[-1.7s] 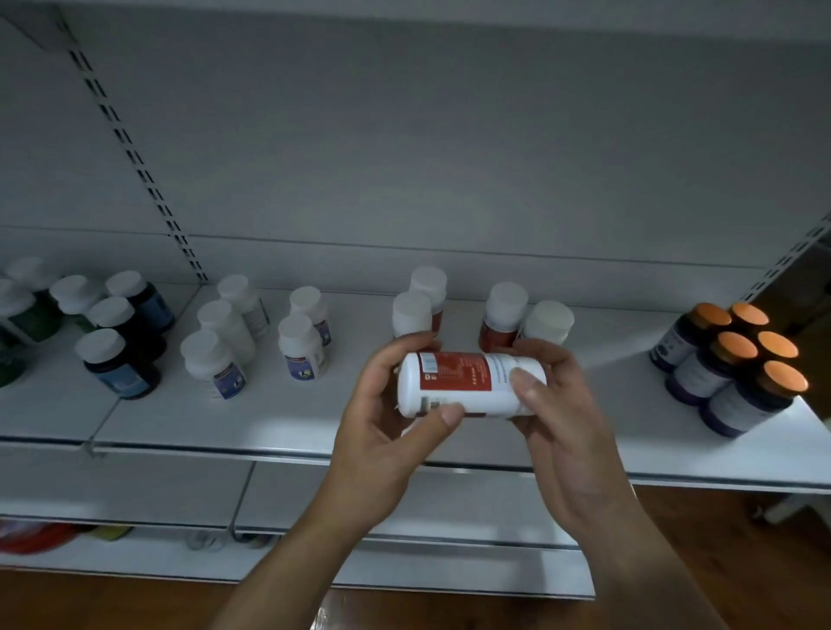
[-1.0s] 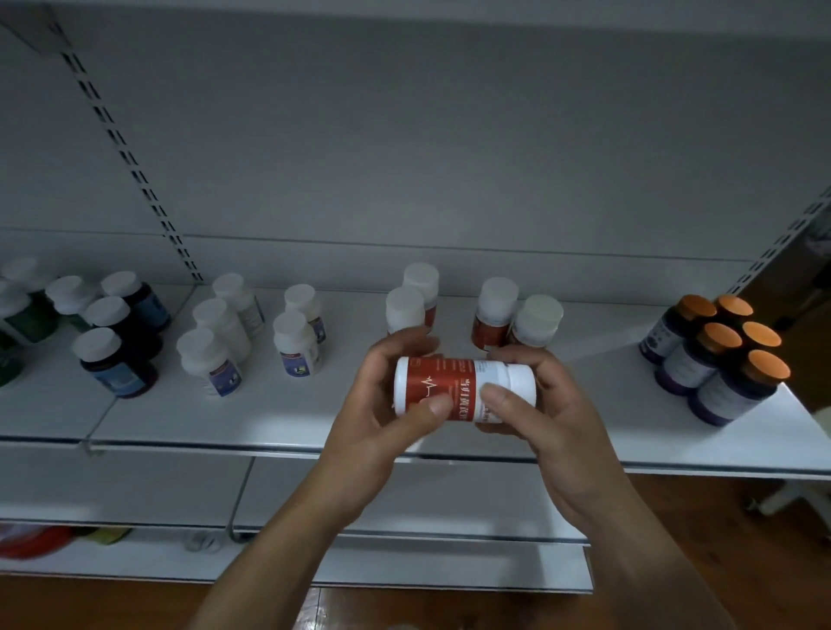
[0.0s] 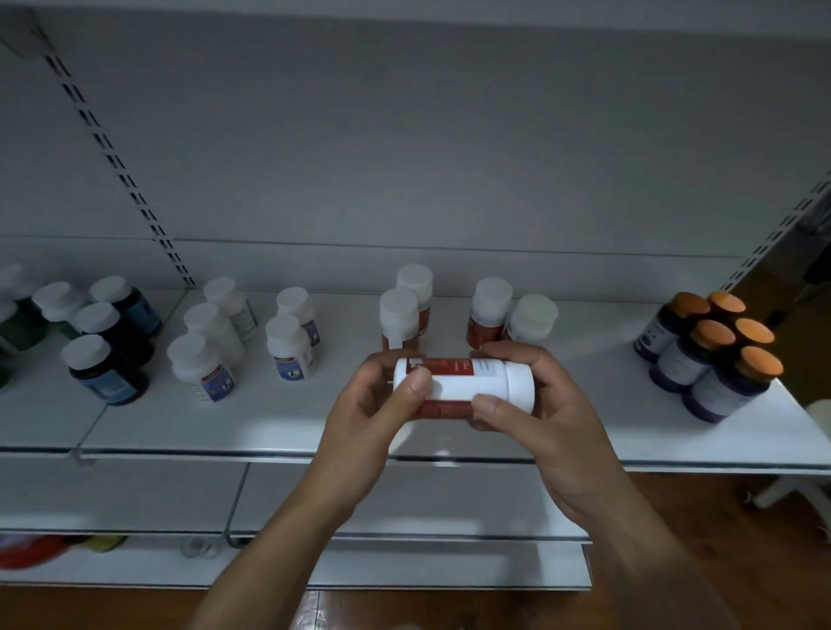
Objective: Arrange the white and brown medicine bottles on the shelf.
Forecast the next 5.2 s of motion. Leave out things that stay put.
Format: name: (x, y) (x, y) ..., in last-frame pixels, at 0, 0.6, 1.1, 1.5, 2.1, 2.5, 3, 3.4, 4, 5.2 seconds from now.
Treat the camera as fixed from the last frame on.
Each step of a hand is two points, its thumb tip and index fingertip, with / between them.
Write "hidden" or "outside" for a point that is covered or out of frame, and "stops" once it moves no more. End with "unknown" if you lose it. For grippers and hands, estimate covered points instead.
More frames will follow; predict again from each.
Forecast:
white bottle with red label: (462, 388) (466, 390) (416, 387) (403, 359) (416, 340) stops
white bottle with red label and off-white cap: (530, 321) (530, 321) (530, 321) (525, 333) (502, 396) (471, 395) (480, 373) (502, 376) (483, 378) (479, 384)
left hand: (436, 375)/(428, 360) (468, 428)/(452, 360) (438, 410)/(410, 368) (423, 385)/(398, 350) (447, 442)/(431, 393) (494, 434)/(471, 371) (475, 416)/(443, 335) (513, 428)/(496, 333) (468, 393)/(451, 347) (462, 390)/(437, 354)
right hand: (470, 399)/(481, 355) (469, 388)/(489, 334) (501, 327)/(549, 280) (511, 333)/(532, 310) (479, 412)/(502, 357) (442, 436)/(458, 347) (512, 375)/(501, 341) (519, 383)/(464, 363) (504, 382)/(504, 343) (489, 394)/(507, 336)

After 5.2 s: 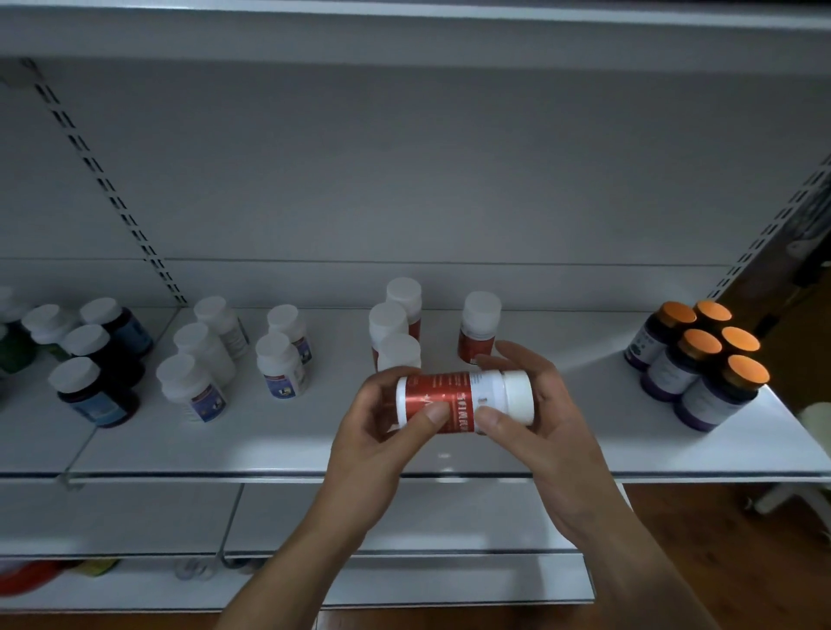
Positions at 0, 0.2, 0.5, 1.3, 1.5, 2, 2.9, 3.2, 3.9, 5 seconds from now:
white bottle with red label and off-white cap: (464, 401) (463, 401) (470, 400) (440, 411) (459, 405) (472, 333) stops
white bottle with red label: (478, 327) (478, 327) (478, 327) (478, 326) (504, 335) (567, 373) (489, 384) (468, 388) (464, 391) (474, 385)
left hand: (447, 408)/(424, 371) (451, 425)/(425, 367) (452, 410)/(454, 390) (455, 448)/(430, 398) (473, 439)/(444, 389) (490, 356)/(463, 326) (484, 431)/(468, 365) (457, 424)/(416, 350) (455, 425)/(427, 337) (440, 383)/(430, 366)
right hand: (474, 411)/(493, 352) (482, 403)/(493, 355) (472, 401)/(493, 345) (462, 339)/(482, 318) (486, 343)/(506, 326) (540, 387)/(568, 355) (470, 424)/(514, 332) (503, 389)/(490, 352) (497, 378)/(477, 357) (484, 388)/(496, 337)

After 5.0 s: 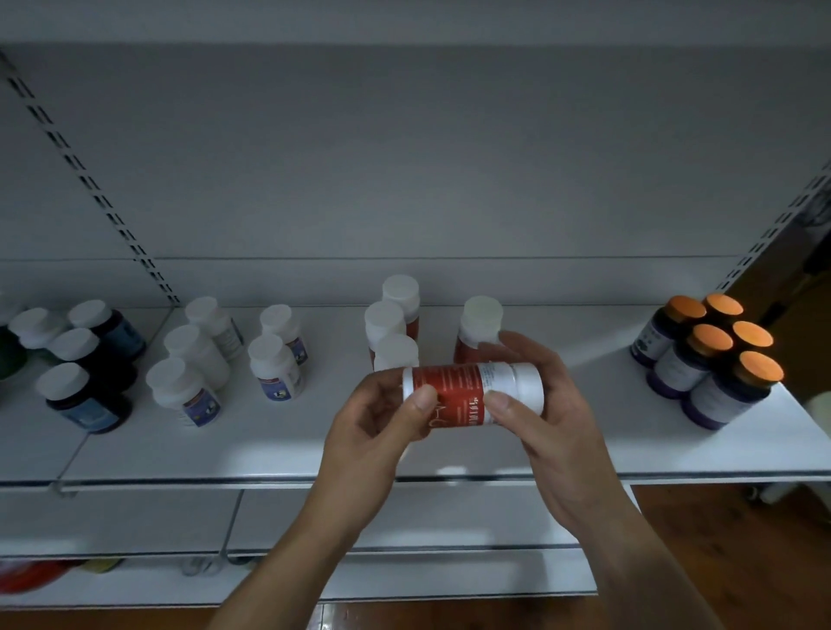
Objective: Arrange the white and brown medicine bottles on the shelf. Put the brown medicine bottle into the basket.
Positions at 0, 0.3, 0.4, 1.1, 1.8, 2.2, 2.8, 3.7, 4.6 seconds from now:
white bottle with red label: (473, 395) (476, 391) (474, 395) (488, 403) (521, 401) (505, 393) (497, 372) stops
brown bottle with orange cap: (731, 390) (731, 390) (731, 390) (731, 390) (731, 390) (731, 390) (744, 390) (660, 474) outside
left hand: (437, 391)/(427, 370) (443, 403)/(423, 362) (442, 400)/(422, 364) (449, 404)/(447, 375) (544, 451)/(510, 375) (534, 417)/(499, 375) (514, 408)/(481, 368) (690, 543)/(659, 445) outside
right hand: (484, 395)/(497, 340) (486, 396)/(501, 341) (488, 398)/(501, 343) (500, 398)/(518, 345) (509, 410)/(531, 349) (583, 399)/(595, 353) (722, 389)/(772, 368) (631, 503)/(665, 432) outside/(787, 376)

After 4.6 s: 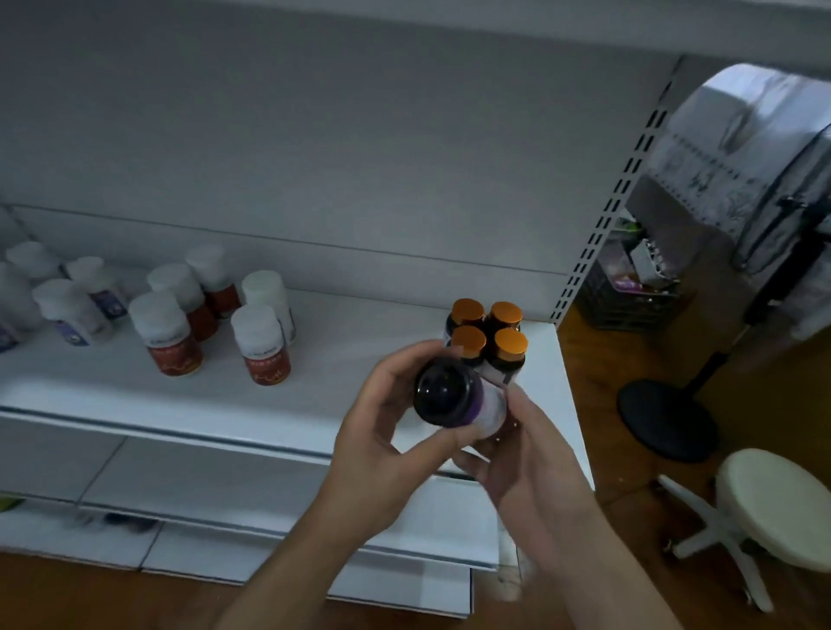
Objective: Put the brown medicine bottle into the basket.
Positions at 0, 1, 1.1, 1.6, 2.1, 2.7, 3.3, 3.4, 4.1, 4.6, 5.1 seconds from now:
brown bottle with orange cap: (461, 397) (410, 364) (408, 364) (409, 337) (412, 348) (408, 354) (387, 377) (379, 373) (390, 315) (366, 298) (366, 298)
brown bottle with orange cap: (466, 346) (466, 346) (466, 346) (466, 346) (466, 346) (466, 346) (466, 346) (460, 363) (448, 408) (410, 400) (416, 403)
left hand: (474, 430)/(451, 347) (400, 373)/(393, 329) (393, 391)/(398, 326) (394, 349)/(397, 317) (398, 359)/(400, 326) (396, 349)/(405, 348) (405, 417)/(397, 371) (401, 411)/(388, 369) (408, 347)/(396, 315) (417, 434)/(411, 370) (421, 427)/(415, 361)
right hand: (497, 387)/(463, 370) (427, 376)/(446, 346) (444, 366)/(447, 344) (423, 355)/(443, 320) (431, 364)/(447, 330) (432, 373)/(447, 334) (436, 334)/(458, 318) (445, 335)/(475, 313) (438, 385)/(459, 364) (389, 388)/(408, 346) (363, 413)/(388, 346)

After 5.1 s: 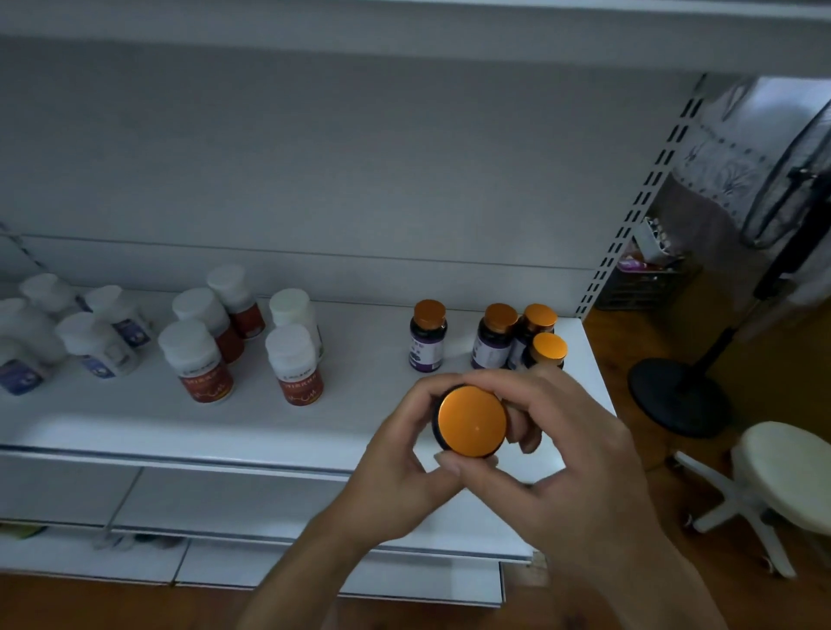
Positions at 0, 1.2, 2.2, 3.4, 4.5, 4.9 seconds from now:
brown bottle with orange cap: (469, 421) (465, 395) (468, 398) (465, 388) (445, 394) (428, 377)
left hand: (484, 451)/(473, 383) (463, 417)/(442, 334) (444, 396)/(439, 365) (432, 372)/(428, 356) (459, 423)/(438, 375) (441, 401)/(425, 364)
right hand: (445, 454)/(460, 379) (522, 387)/(491, 376) (473, 411)/(483, 361) (468, 410)/(476, 358) (471, 371)/(492, 339) (520, 373)/(557, 344)

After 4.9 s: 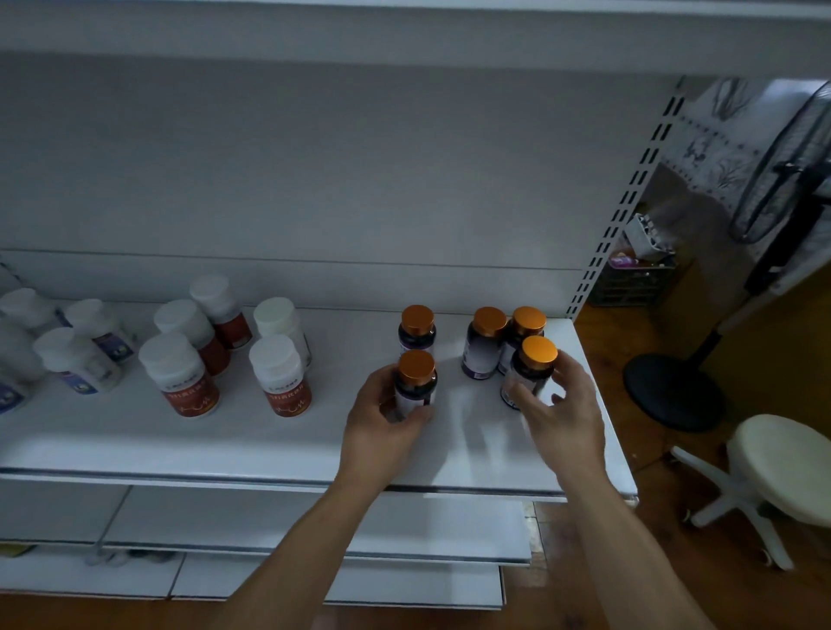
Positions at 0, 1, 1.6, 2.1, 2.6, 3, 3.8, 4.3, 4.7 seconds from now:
brown bottle with orange cap: (414, 386) (410, 354) stops
brown bottle with orange cap: (528, 372) (478, 399) (458, 420) (461, 395) (450, 392) (442, 392) (450, 394) (457, 393) (493, 438)
left hand: (431, 408)/(413, 371) (439, 420)/(428, 363) (480, 439)/(459, 357) (486, 433)/(446, 323) (480, 426)/(448, 319) (405, 385)/(414, 354) (430, 408)/(424, 350) (442, 393)/(427, 361) (430, 420)/(449, 418)
right hand: (509, 377)/(547, 346) (458, 421)/(486, 374) (435, 455)/(466, 362) (490, 373)/(447, 369) (492, 367)/(444, 365) (454, 420)/(467, 354) (485, 383)/(477, 354) (491, 368)/(476, 345) (480, 435)/(496, 371)

